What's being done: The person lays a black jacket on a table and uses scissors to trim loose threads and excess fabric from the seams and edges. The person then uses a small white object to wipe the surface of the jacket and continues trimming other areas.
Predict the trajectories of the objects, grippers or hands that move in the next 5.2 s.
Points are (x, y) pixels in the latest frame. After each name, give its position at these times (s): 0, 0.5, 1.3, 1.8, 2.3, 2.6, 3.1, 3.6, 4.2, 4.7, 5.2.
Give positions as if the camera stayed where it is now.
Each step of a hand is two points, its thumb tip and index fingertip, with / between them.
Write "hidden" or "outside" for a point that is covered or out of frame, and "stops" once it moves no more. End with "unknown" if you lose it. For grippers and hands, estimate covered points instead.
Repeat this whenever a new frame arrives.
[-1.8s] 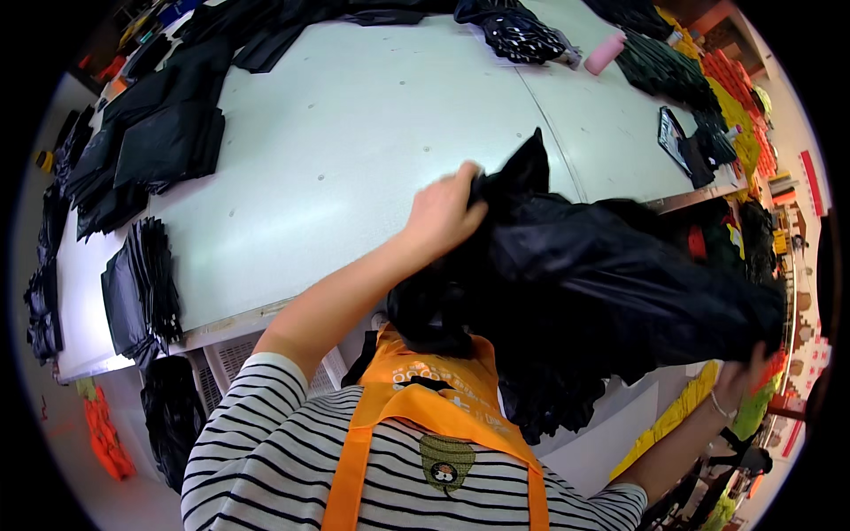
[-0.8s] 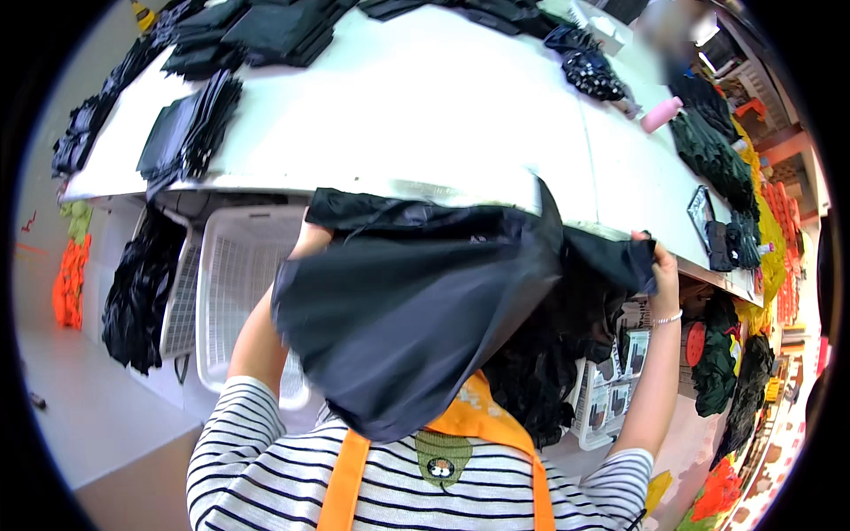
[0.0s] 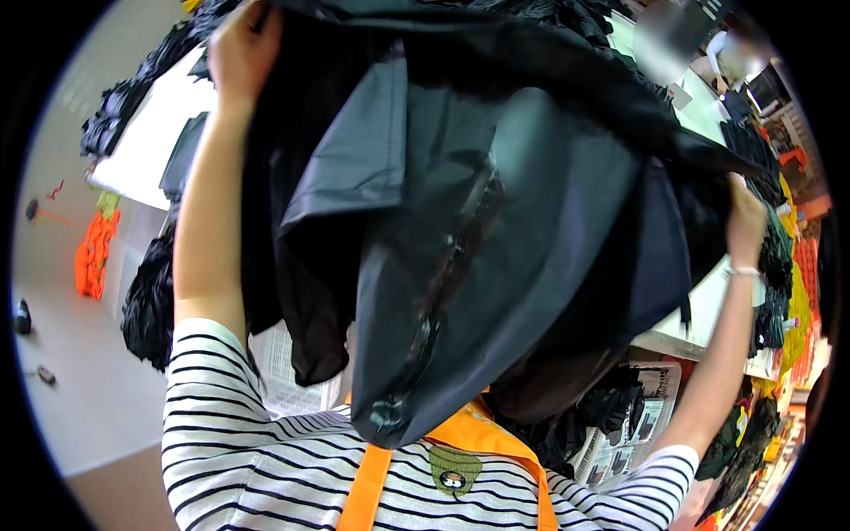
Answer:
black hooded jacket: (471, 212) (468, 238) (469, 213) (451, 225) (456, 230) (456, 230) (456, 230) (456, 230) (456, 230) (451, 223) (465, 228)
left hand: (275, 10)/(264, 13) (395, 123)/(385, 112) (457, 172)/(467, 145) (402, 316)/(395, 327) (432, 345)/(430, 347) (443, 327)/(437, 321) (428, 367)/(426, 365) (439, 366)/(439, 360) (453, 248)/(454, 203) (430, 213)/(421, 237) (415, 140)/(429, 164)
right hand: (734, 185)/(731, 174) (583, 191)/(583, 183) (503, 171)/(520, 143) (502, 209)/(500, 180) (507, 217)/(502, 209) (496, 307)/(490, 301) (458, 340)/(454, 331) (469, 331)/(466, 325) (495, 265)/(476, 255) (473, 205)/(469, 192) (466, 225)/(459, 233)

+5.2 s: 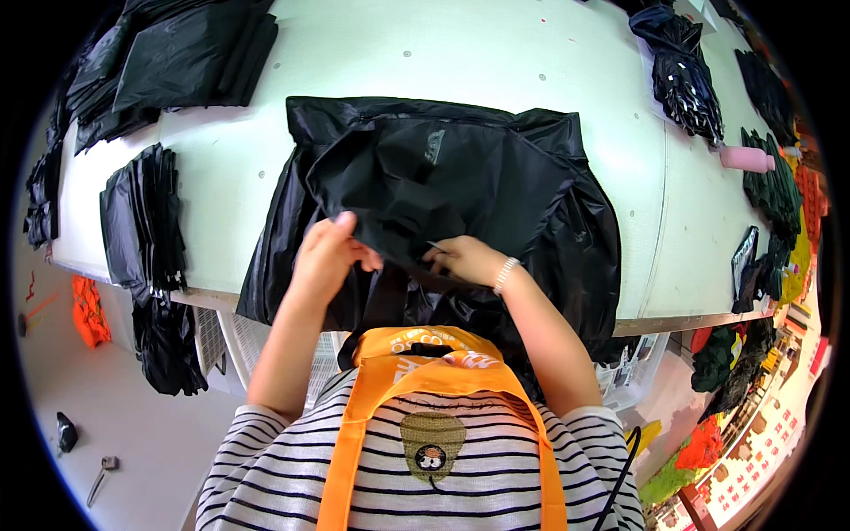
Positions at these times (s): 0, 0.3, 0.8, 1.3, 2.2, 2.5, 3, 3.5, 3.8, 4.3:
black hooded jacket: (438, 219) (439, 224) (428, 217) (419, 213) (429, 213) (439, 216) (438, 221) stops
pink-handled thread snips: (437, 248) hidden hidden hidden hidden hidden (429, 307) (533, 241) (585, 206) (608, 200)
left hand: (342, 214)/(372, 239) (348, 265)/(370, 226) (433, 239)/(439, 228) (419, 244)/(445, 238) (340, 186)/(317, 155) (332, 174)/(320, 179) (310, 161)/(299, 178) (438, 266)/(447, 226) (320, 192)/(302, 186) (428, 188)/(445, 156)
right hand: (438, 259)/(431, 266) (503, 298)/(501, 278) (493, 241)/(489, 241) (469, 252)/(459, 233) (547, 211)/(547, 199) (568, 170)/(576, 161) (434, 299)/(440, 296) (553, 200)/(569, 195) (572, 183)/(570, 181) (445, 194)/(439, 185)

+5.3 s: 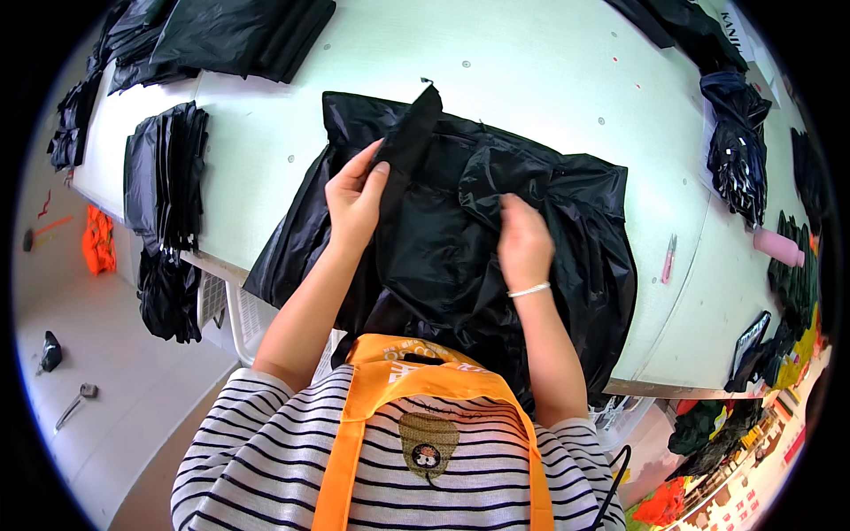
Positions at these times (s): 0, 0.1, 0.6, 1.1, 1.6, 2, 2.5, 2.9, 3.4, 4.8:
left hand: (386, 166)/(385, 142) (365, 167)/(362, 145) (356, 168)/(354, 149) (449, 209)/(461, 184) (459, 247)/(477, 224) (454, 193)/(463, 189) (442, 240)/(445, 231) (445, 246)/(453, 232) (454, 228)/(463, 210) (459, 198)/(473, 180)
right hand: (510, 216)/(518, 194) (568, 218)/(563, 210) (586, 246)/(582, 237) (481, 244)/(470, 217) (468, 327)/(454, 277) (474, 223)/(484, 233) (460, 243)/(469, 230) (461, 219)/(474, 219) (469, 214)/(478, 210) (500, 155)/(505, 150)

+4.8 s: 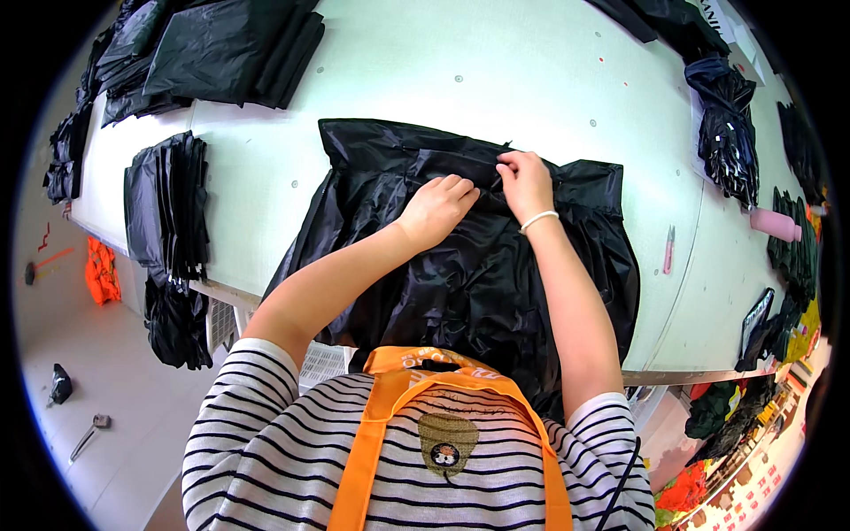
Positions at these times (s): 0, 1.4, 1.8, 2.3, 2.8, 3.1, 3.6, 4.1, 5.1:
black hooded jacket: (462, 252) (466, 254) (466, 250) (468, 254) (472, 251) (472, 253) (475, 252) (481, 256) (400, 314)
pink-handled thread snips: (669, 250) (669, 250) (669, 250) (669, 250) (669, 250) (669, 250) (669, 250) (669, 250) (353, 265)
left hand: (463, 211)/(475, 193) (438, 129)/(437, 124) (452, 161)/(460, 148) (510, 185)/(518, 158) (536, 183)/(530, 168) (545, 172)/(535, 170) (544, 170)/(535, 170) (392, 155)/(382, 144) (315, 249)/(318, 236)
right hand: (499, 166)/(503, 161) (493, 186)/(491, 175) (503, 145)/(510, 139) (535, 182)/(537, 151) (559, 170)/(564, 170) (564, 168)/(569, 171) (557, 174)/(561, 170) (580, 183)/(584, 177) (351, 270)/(365, 241)

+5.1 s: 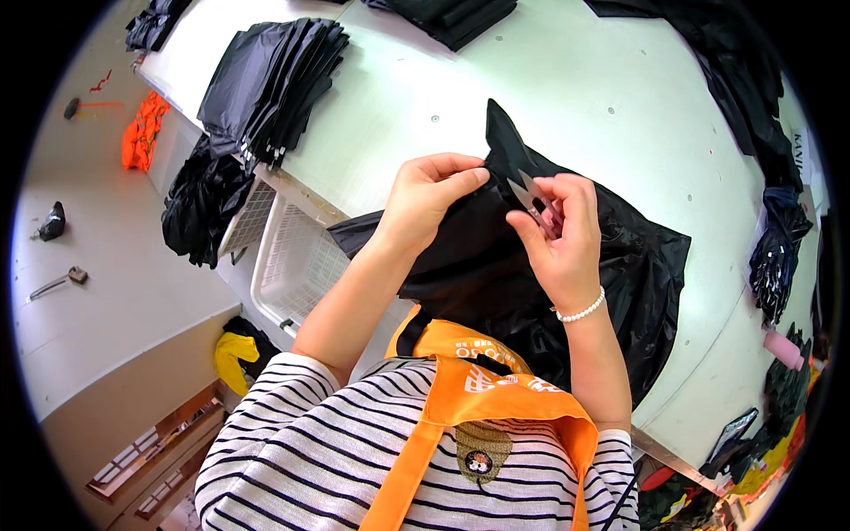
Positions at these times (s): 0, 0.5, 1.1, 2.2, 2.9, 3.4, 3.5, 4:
black hooded jacket: (531, 272) (503, 291) (506, 295) (494, 297) (512, 289) stops
pink-handled thread snips: (534, 203) (493, 206) (520, 213) (505, 212) (566, 149) (513, 204) (506, 197) (489, 190)
left hand: (481, 175)/(483, 167) (481, 199)/(486, 188) (484, 208)/(487, 171) (488, 218)/(481, 179) (487, 193)/(487, 192) (478, 178)/(478, 181) (479, 179)/(478, 182) (486, 182)/(482, 183)
right hand: (521, 208)/(545, 190) (501, 207)/(517, 188) (510, 211)/(521, 208) (529, 216)/(535, 204) (534, 157)/(543, 150) (521, 202)/(541, 186) (514, 207)/(537, 191) (513, 199)/(534, 201)

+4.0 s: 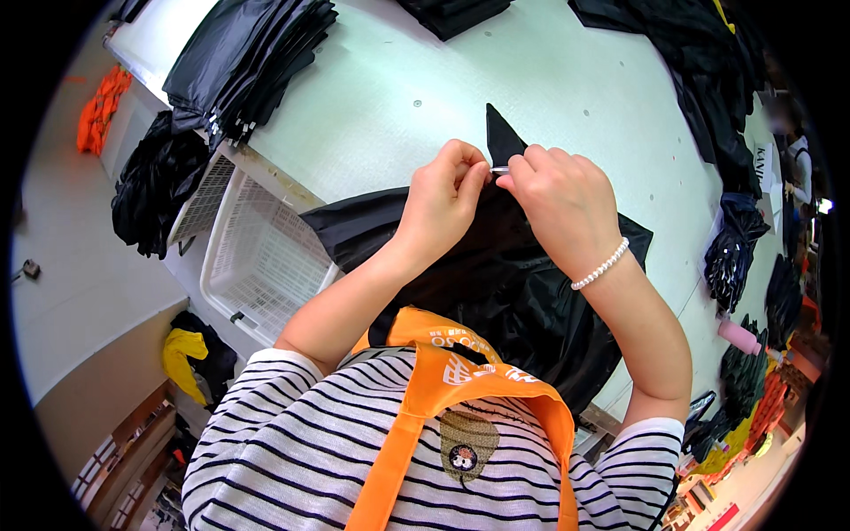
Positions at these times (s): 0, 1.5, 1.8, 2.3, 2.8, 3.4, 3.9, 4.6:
black hooded jacket: (505, 272) (544, 276) (535, 275) (436, 408) (351, 487) (324, 480) (321, 499) (407, 490)
pink-handled thread snips: (506, 170) (621, 288) (590, 346) hidden hidden outside hidden hidden
left hand: (483, 165)/(478, 167) (509, 250)/(504, 252) (562, 336)/(564, 316) (405, 496)/(431, 462) (320, 514)/(347, 505) (294, 498)/(326, 484) (302, 517)/(324, 504) (321, 527)/(352, 518)
right hand: (511, 184)/(532, 186) (619, 284)/(623, 282) (577, 344)/(571, 323) (483, 338)/(484, 306) (452, 430)/(487, 426) (435, 528)/(453, 496) (369, 424)/(399, 390) outside

